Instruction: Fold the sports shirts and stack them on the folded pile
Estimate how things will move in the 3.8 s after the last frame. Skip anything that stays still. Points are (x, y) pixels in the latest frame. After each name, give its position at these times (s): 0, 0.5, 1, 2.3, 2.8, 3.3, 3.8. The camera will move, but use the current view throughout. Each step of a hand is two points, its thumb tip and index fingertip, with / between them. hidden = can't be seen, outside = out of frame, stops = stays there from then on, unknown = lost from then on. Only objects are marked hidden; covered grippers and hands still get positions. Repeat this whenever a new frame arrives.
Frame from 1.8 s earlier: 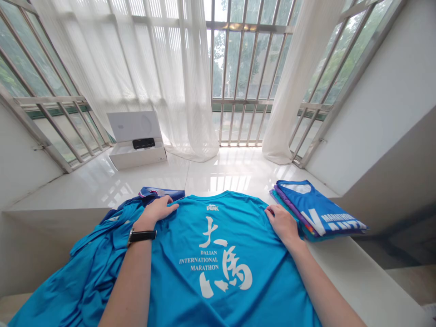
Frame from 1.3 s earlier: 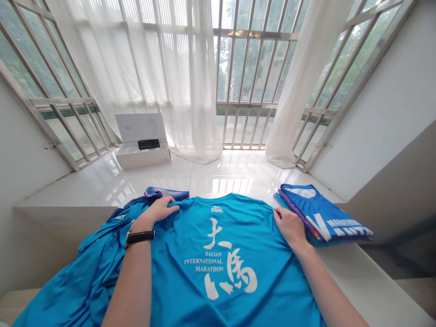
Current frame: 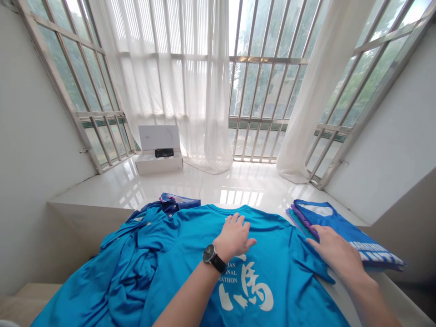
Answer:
left hand: (257, 240)/(251, 226) (258, 247)/(253, 225) (262, 250)/(259, 231) (280, 242)/(279, 234) (286, 230)/(284, 228) (266, 219)/(261, 221) unknown
right hand: (308, 235)/(310, 230) (309, 240)/(311, 247) (311, 246)/(311, 252) (307, 223)/(306, 223) (301, 222)/(292, 223) (287, 240)/(286, 241) (287, 241)/(279, 239)

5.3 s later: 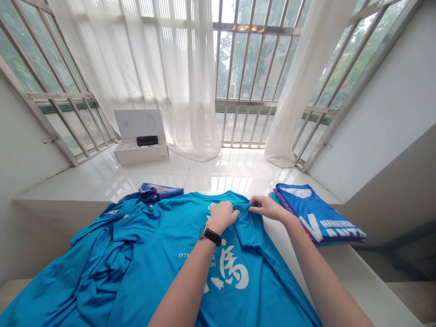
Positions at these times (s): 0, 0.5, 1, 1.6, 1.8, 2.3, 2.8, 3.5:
left hand: (239, 212)/(235, 215) (241, 204)/(239, 196) (239, 202)/(240, 208) (226, 206)/(231, 207) (225, 206)/(230, 205) (226, 207)/(230, 208) (226, 206)/(229, 203) (231, 201)/(229, 203)
right hand: (249, 209)/(250, 208) (247, 207)/(250, 206) (247, 206)/(250, 206) (251, 203)/(256, 206) (251, 197)/(254, 205) (251, 193)/(254, 200) (255, 197)/(258, 202) (256, 195)/(257, 197)

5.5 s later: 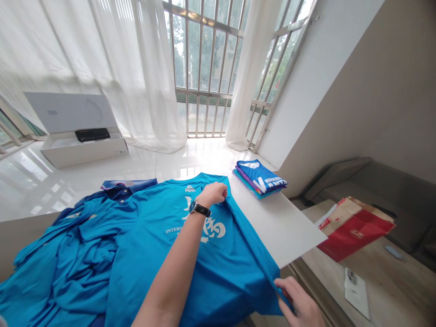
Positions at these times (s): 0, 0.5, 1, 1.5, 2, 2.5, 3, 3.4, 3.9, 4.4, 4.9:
left hand: (219, 199)/(225, 199) (222, 208)/(224, 205) (212, 192)/(209, 191) (208, 187)/(205, 187) (214, 188)/(209, 180) (206, 185)/(205, 176) (205, 186)/(203, 180) (206, 185)/(205, 179) (205, 188)/(207, 179) (209, 187)/(209, 186) (206, 189)/(205, 182)

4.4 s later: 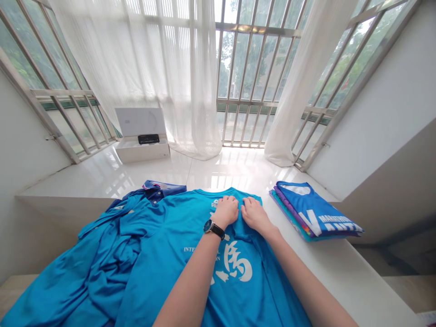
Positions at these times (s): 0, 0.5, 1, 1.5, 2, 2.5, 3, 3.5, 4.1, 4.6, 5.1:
turquoise Dalian Marathon T-shirt: (215, 257) (216, 257) (216, 255) (237, 248) (241, 247) (240, 246) (234, 248) (235, 247) (232, 254) (234, 250) (234, 249)
left hand: (238, 208)/(238, 206) (234, 208)/(234, 199) (231, 216)/(231, 202) (173, 212)/(171, 200) (173, 212)/(169, 207) (168, 210)/(165, 209) (159, 195)/(160, 198) (169, 212)/(170, 197) (167, 202)/(169, 192) (169, 211)/(168, 191) (165, 210)/(164, 209)
right hand: (242, 205)/(242, 201) (235, 210)/(239, 199) (237, 210)/(240, 199) (253, 206)/(255, 196) (255, 205)/(257, 194) (253, 207)/(253, 198) (248, 206)/(250, 196) (248, 206)/(251, 196) unknown

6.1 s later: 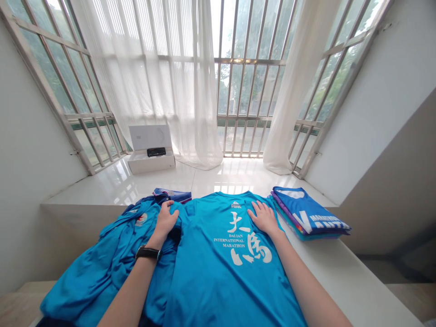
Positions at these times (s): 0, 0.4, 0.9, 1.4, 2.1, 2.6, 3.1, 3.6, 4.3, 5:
left hand: (178, 209)/(174, 202) (207, 221)/(204, 200) (207, 217)/(210, 214) (205, 208)/(204, 205) (201, 202)/(199, 204) (197, 201)/(197, 200) (210, 206)/(208, 202) (211, 207)/(213, 206) (201, 204)/(205, 200) (198, 202)/(201, 201)

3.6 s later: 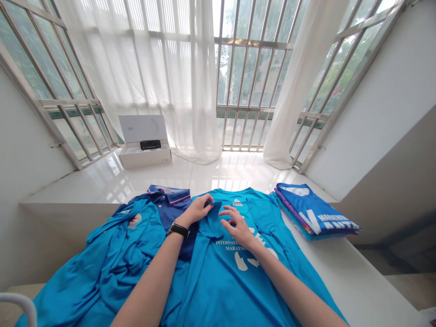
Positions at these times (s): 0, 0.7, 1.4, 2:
left hand: (212, 205)/(213, 203) (200, 202)/(204, 198) (197, 199)/(200, 198) (200, 195)/(201, 192)
right hand: (222, 219)/(219, 216) (231, 209)/(225, 202) (222, 223)/(220, 206) (223, 217)/(221, 213)

